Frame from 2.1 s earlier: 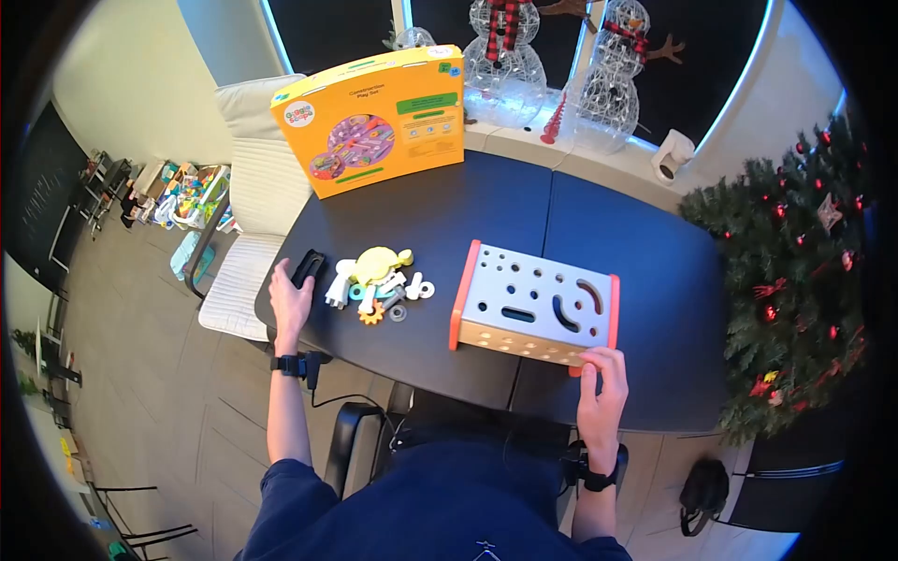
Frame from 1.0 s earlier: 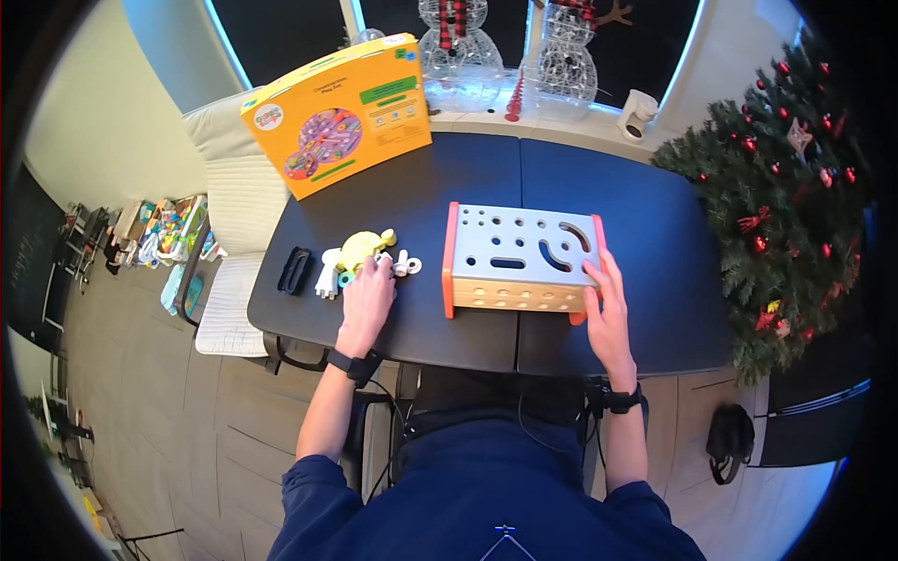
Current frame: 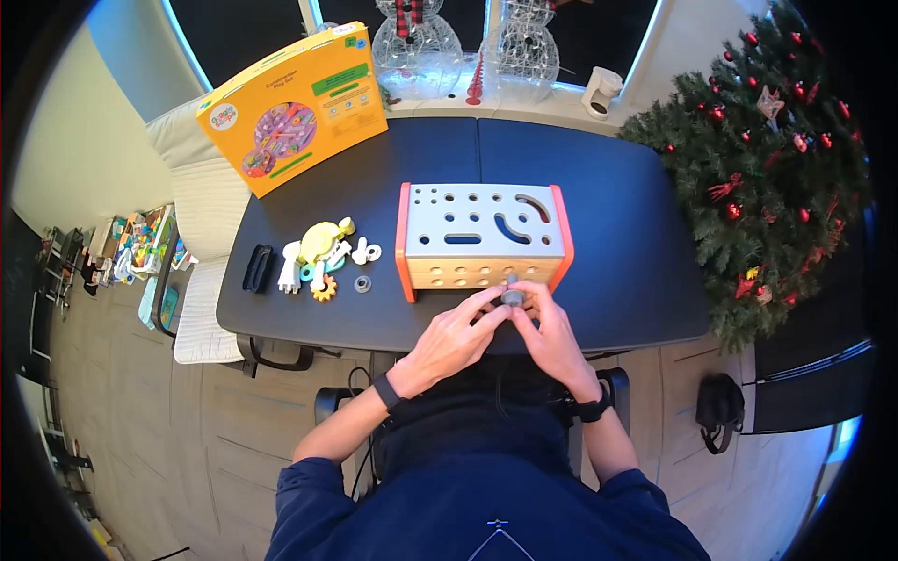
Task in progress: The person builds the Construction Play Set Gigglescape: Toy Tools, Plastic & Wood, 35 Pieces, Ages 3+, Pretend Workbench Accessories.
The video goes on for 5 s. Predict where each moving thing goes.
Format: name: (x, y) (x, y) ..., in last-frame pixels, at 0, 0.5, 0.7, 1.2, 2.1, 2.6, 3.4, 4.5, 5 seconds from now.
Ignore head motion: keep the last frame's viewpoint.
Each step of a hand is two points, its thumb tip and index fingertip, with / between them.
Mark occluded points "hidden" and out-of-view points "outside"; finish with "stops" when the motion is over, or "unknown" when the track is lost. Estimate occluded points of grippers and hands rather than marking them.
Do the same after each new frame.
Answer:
wooden toy toolbox with red ends: (481, 237) (481, 237) (481, 237) (477, 236) (501, 244) (482, 266) (482, 275) (467, 277) (467, 277)
gray toy bolt: (512, 295) (510, 287) (510, 285) (508, 274) (559, 266) (523, 292) (510, 307) (500, 309) (500, 311)
gray toy nut: (362, 283) (362, 283) (362, 283) (362, 283) (362, 283) (362, 283) (362, 283) (450, 283) (491, 308)
left hand: (492, 324)/(504, 309) (474, 322)/(482, 302) (479, 322)/(486, 302) (479, 325)/(489, 318) (449, 287)/(462, 282) (449, 302)/(436, 250) (441, 296)/(429, 259) (449, 295)/(451, 273) (485, 313)/(489, 297)
right hand: (512, 309)/(513, 286) (511, 307)/(511, 287) (515, 304)/(520, 277) (515, 280)/(522, 240) (551, 265)/(543, 257) (546, 281)/(514, 301) (528, 293)/(523, 301) (517, 310)/(519, 306) (516, 314)/(518, 307)

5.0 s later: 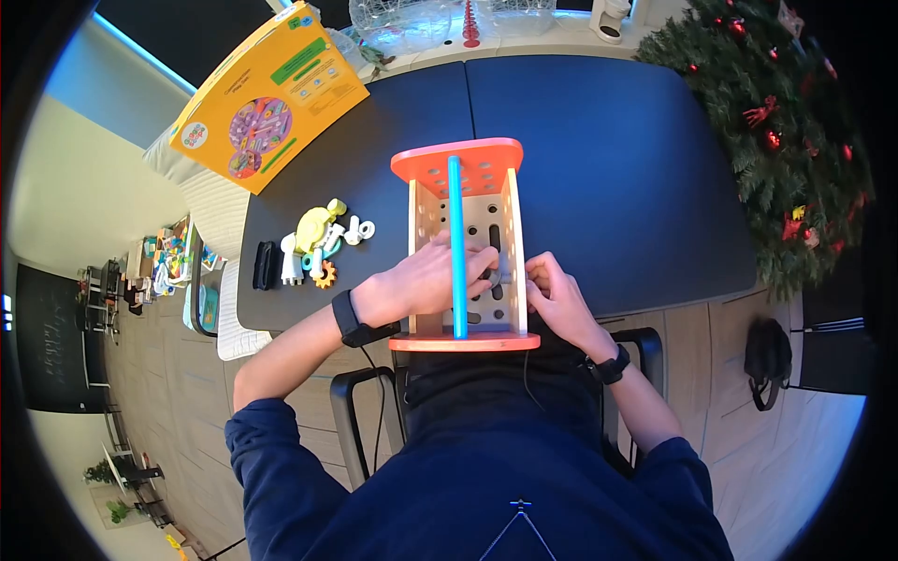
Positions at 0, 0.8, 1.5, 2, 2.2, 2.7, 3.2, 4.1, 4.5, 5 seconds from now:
gray toy bolt: (505, 278) (529, 279) (532, 277) (528, 276) stops
left hand: (482, 287)/(484, 268) (497, 288)/(496, 271) (504, 289)/(505, 266) (502, 289)/(496, 267) (498, 288)/(502, 265) (495, 288)/(502, 261) (496, 289)/(488, 266) (495, 287)/(494, 264) stops
right hand: (521, 282)/(525, 272) (535, 290)/(537, 275) (550, 262)/(544, 275) (540, 263)/(536, 271) (535, 284)/(538, 281) (537, 268)/(538, 260) (529, 270)/(530, 262) (529, 264)/(528, 268) (537, 265)/(533, 262) (529, 268)/(527, 268)

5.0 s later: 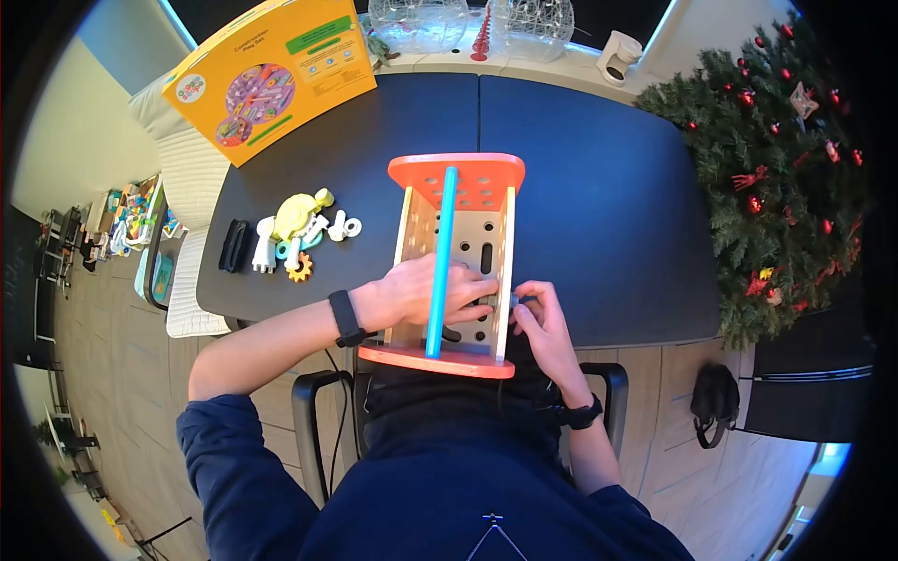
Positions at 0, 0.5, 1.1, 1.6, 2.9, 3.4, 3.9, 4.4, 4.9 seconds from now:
wooden toy toolbox with red ends: (452, 264) (452, 264) (452, 264) (452, 264) (452, 264) (453, 265) (480, 216) (487, 223) (479, 221)
left hand: (485, 311)/(488, 285) (487, 311)/(480, 290) (484, 314)/(485, 290) (483, 314)/(484, 288) (486, 316)/(483, 292) (484, 313)/(486, 287) (406, 242)/(413, 219) (330, 255)/(337, 248) (305, 264)/(293, 251)
right hand: (520, 296)/(516, 295) (529, 289)/(511, 303) (509, 304)/(510, 303) (513, 305)/(513, 306) (507, 298)/(511, 292) (493, 322)/(503, 286) (521, 287)/(562, 213) (535, 286)/(506, 266) (509, 293)/(499, 270)

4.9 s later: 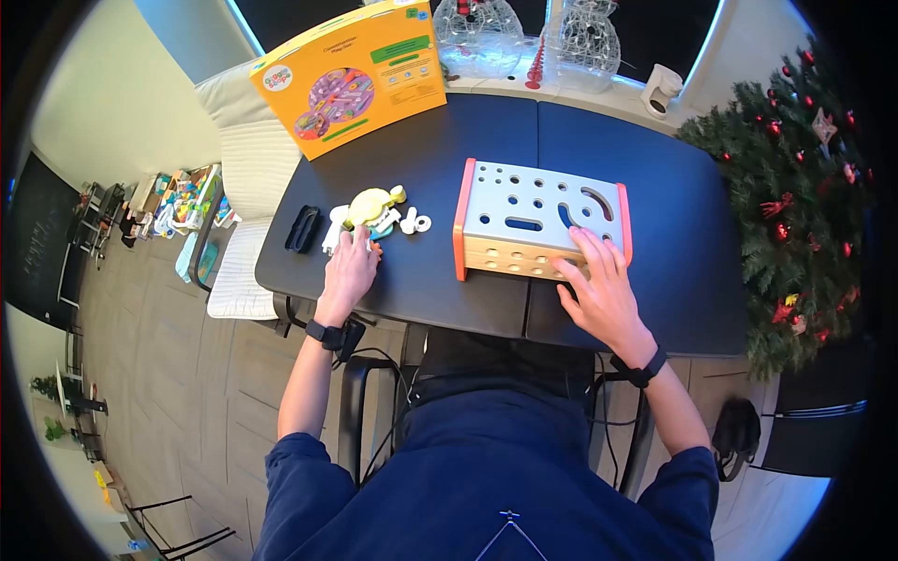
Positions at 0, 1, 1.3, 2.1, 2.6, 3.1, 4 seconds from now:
orange toy gear: (376, 251) (393, 253) (401, 252) (465, 309) (498, 301) (515, 290) (508, 281)
white toy bolt: hidden (388, 247) (396, 247) (457, 300) (491, 288) (501, 297) (509, 285)
left hand: (375, 251)/(364, 237) (394, 268)/(386, 241) (407, 265)/(394, 240) (466, 326)/(460, 291) (480, 307)/(485, 281) (507, 312)/(501, 282) (506, 291)/(518, 238)
right hand: (564, 286)/(558, 262) (565, 285)/(555, 264) (564, 284)/(555, 265) (467, 313)/(463, 297) (508, 295)/(497, 283) (518, 297)/(512, 272) (513, 291)/(507, 272)

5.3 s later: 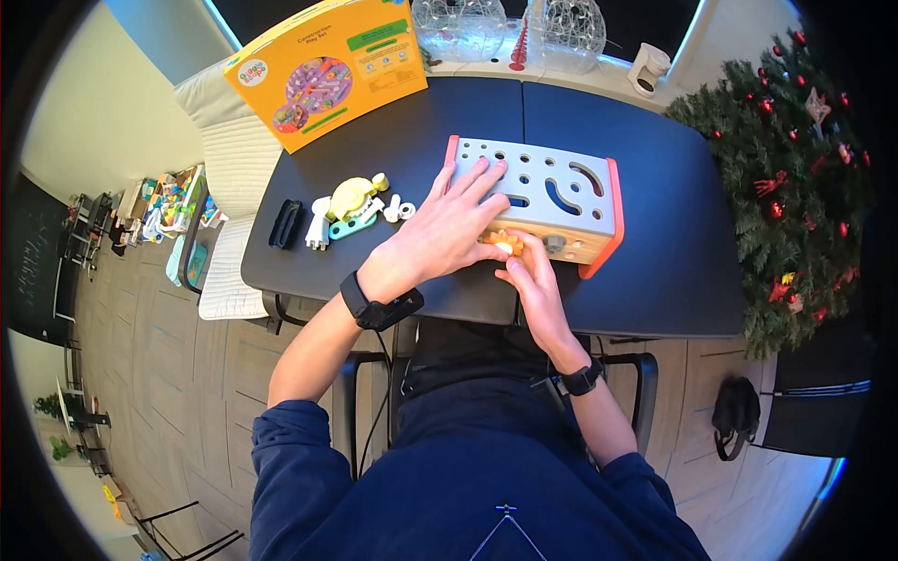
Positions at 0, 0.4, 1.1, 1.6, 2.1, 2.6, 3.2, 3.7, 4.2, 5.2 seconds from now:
wooden toy toolbox with red ends: (529, 203) (529, 203) (529, 203) (529, 203) (533, 203) (533, 204) (535, 207) (549, 210) (540, 200) (530, 214)
gray toy bolt: (554, 243) (554, 243) (554, 243) (554, 243) (554, 243) (554, 243) (554, 243) (554, 243) (565, 209) hidden
orange toy gear: (504, 244) (506, 243) (507, 243) (508, 242) (511, 251) (511, 251) (511, 251) (511, 251) (513, 215) hidden
white toy bolt: (504, 248) (503, 247) (503, 246) (505, 247) (510, 257) (510, 257) (510, 257) (510, 257) (517, 219) hidden
white toy bolt: (393, 209) (393, 209) (393, 209) (393, 209) (396, 203) (398, 197) (441, 182) (453, 182) (455, 203) (457, 240)
left hand: (500, 253)/(499, 207) (500, 249)/(500, 206) (504, 249)/(498, 204) (507, 251)/(502, 207) (396, 197)/(396, 186) (396, 211)/(385, 204) (424, 194)/(421, 183) (439, 188)/(440, 174) (429, 153)/(456, 158) (431, 210)/(421, 203)
right hand: (509, 259)/(505, 231) (511, 257)/(506, 231) (522, 257)/(510, 231) (536, 281)/(522, 264) (541, 247)/(536, 208) (549, 249)/(539, 218) (602, 255)/(603, 216) (595, 281)/(613, 248) (606, 246)/(611, 235) (608, 183)/(605, 180)

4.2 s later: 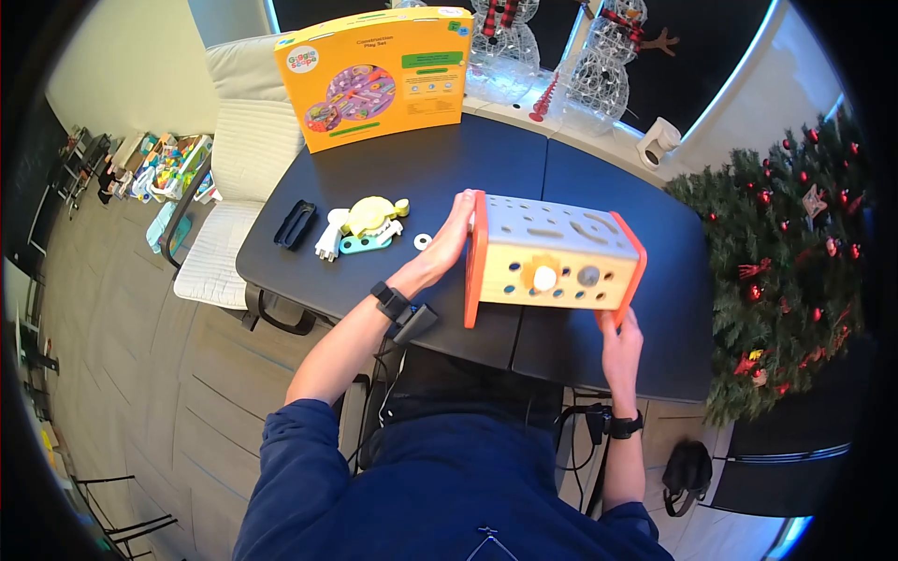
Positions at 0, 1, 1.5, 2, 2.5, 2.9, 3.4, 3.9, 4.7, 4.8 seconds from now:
wooden toy toolbox with red ends: (553, 258) (540, 268) (544, 266) (554, 267) (554, 267) (552, 268) (550, 280) stops
gray toy bolt: (588, 276) hidden hidden hidden hidden hidden (560, 260) stops
white toy bolt: (544, 278) hidden hidden hidden hidden hidden (524, 250) stops
white toy bolt: (477, 246) (470, 281) (470, 281) (470, 281) (470, 281) (474, 287) hidden hidden (452, 290) (452, 290)
white toy nut: (422, 241) (422, 241) (435, 232) (513, 254) (502, 279) (492, 285) hidden hidden (480, 294) (480, 294)
left hand: (467, 193)/(486, 202) (457, 249)/(442, 238) (434, 236)/(423, 226) (501, 270)/(510, 254) (475, 239)/(457, 213) (486, 256)/(472, 236) (483, 286)/(469, 249) (481, 286)/(467, 249) (445, 281)/(447, 279) (444, 284)/(444, 287)
right hand: (606, 311)/(610, 301) (620, 256)/(615, 252) (627, 254)/(632, 235) (519, 264)/(521, 254) (503, 281)/(509, 275) (493, 285)/(499, 283) (487, 296)/(493, 291) (481, 299)/(476, 293) (487, 292)/(480, 285) (486, 292)/(480, 284)

